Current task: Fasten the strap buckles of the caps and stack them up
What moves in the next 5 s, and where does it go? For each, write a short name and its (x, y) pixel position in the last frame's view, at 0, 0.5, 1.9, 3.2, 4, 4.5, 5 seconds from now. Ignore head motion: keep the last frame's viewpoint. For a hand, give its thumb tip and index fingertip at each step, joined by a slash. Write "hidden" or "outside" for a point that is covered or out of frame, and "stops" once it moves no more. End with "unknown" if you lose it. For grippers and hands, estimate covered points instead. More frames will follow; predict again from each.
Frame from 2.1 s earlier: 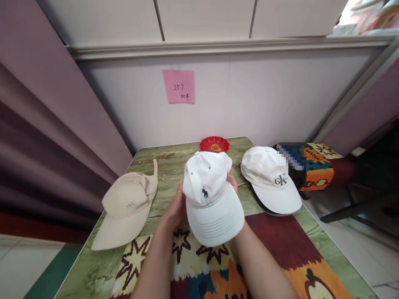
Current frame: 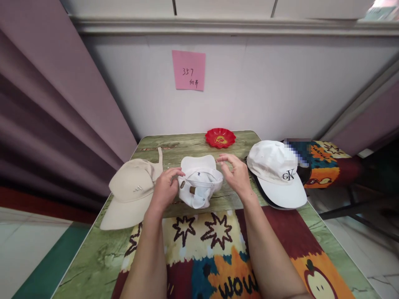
left hand: (176, 180)/(185, 177) (189, 183)/(195, 183) (196, 173)/(192, 168) (197, 171)/(191, 169) (194, 171)/(191, 169) (197, 170)/(191, 170) (198, 169)/(193, 170)
right hand: (223, 166)/(216, 163) (210, 176)/(211, 178) (225, 156)/(223, 161) (210, 164)/(205, 166) (204, 172)/(203, 173) stops

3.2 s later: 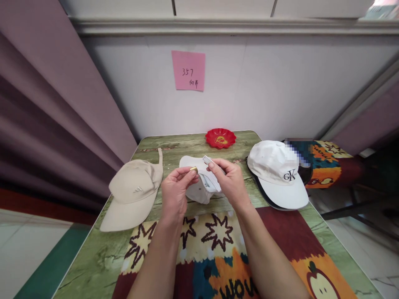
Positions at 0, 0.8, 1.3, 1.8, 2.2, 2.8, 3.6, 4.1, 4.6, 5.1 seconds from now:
left hand: (198, 171)/(192, 170) (195, 171)/(191, 169) (197, 170)/(192, 170) (198, 170)/(193, 171) (198, 170)/(194, 170) (196, 170)/(191, 170) (200, 171)/(191, 167) (197, 171)/(190, 167) (200, 172)/(192, 168) (192, 170)/(184, 166)
right hand: (210, 164)/(206, 167) (205, 172)/(203, 174) (205, 174)/(203, 175) (205, 174)/(203, 175) (203, 174)/(201, 176) (208, 173)/(208, 176) (205, 174)/(204, 175) (208, 174)/(209, 178) (208, 174)/(206, 177) (205, 183)/(204, 179)

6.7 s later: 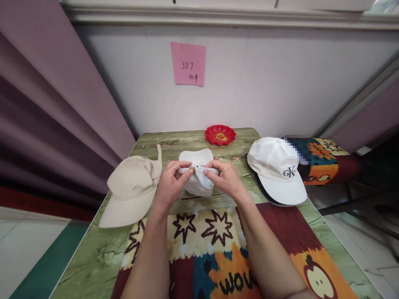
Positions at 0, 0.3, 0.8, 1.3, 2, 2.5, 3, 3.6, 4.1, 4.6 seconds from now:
white cap with navy polo logo: (198, 173) (197, 173) (197, 173) (197, 173) (196, 173) (198, 173) (200, 176) (193, 176) (197, 185) (206, 187)
left hand: (194, 171)/(192, 164) (195, 176)/(195, 169) (192, 178)/(192, 176) (193, 178)/(191, 177) (188, 175)/(185, 176) (185, 176)/(186, 175) (184, 195)/(186, 176) (167, 174)/(172, 163) (154, 165)/(183, 153) unknown
right hand: (206, 172)/(206, 175) (206, 173)/(205, 175) (204, 173)/(205, 176) (204, 174)/(204, 176) (210, 171)/(213, 178) (210, 164)/(219, 176) (223, 185)/(214, 170) (219, 165)/(214, 159) (225, 154)/(209, 154) (232, 157)/(210, 153)

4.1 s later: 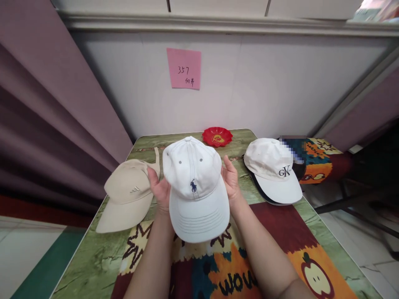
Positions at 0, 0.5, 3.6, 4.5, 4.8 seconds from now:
white cap with navy polo logo: (195, 187) (204, 189) (201, 193) (196, 198) (229, 159)
right hand: (222, 156)/(206, 156) (229, 158)/(208, 155) (232, 157)/(215, 153) (236, 228)/(231, 217) (279, 185)/(274, 172)

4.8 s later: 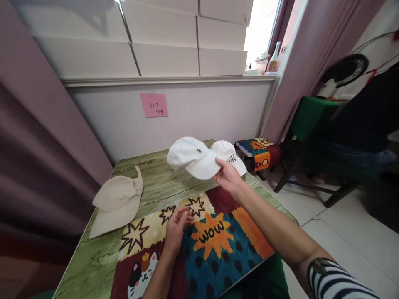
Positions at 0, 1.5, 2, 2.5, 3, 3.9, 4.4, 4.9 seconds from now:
white cap with navy polo logo: (193, 158) (227, 158) stops
beige cap: (117, 203) (117, 203) (117, 203) (117, 203) (145, 182) (175, 198) (177, 202) (176, 205)
left hand: (186, 211)/(188, 209) (189, 214)/(192, 211) (187, 214)/(188, 212) (115, 232)/(112, 233) (149, 192)/(143, 190) (145, 189)/(155, 181) (148, 188)/(159, 183) (137, 195)/(162, 180)
right hand: (215, 160)/(213, 155) (246, 170)/(255, 167) (191, 176)/(191, 178) (186, 182)/(186, 183) (182, 178)/(179, 182) (191, 176)/(183, 180) (192, 176)/(186, 177) (189, 176)/(179, 179)

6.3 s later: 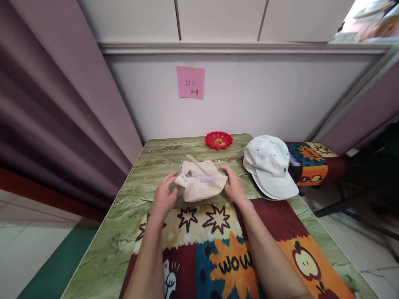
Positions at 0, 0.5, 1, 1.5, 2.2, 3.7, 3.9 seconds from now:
left hand: (181, 186)/(182, 180) (190, 183)/(189, 177) (190, 183)/(188, 176) (194, 183)/(194, 179) (204, 185)/(207, 181) (197, 180)/(195, 182) (197, 180)/(195, 180)
right hand: (226, 178)/(219, 169) (204, 182)/(200, 172) (223, 170)/(220, 170) (203, 183)/(203, 181) (206, 178)/(207, 184) stops

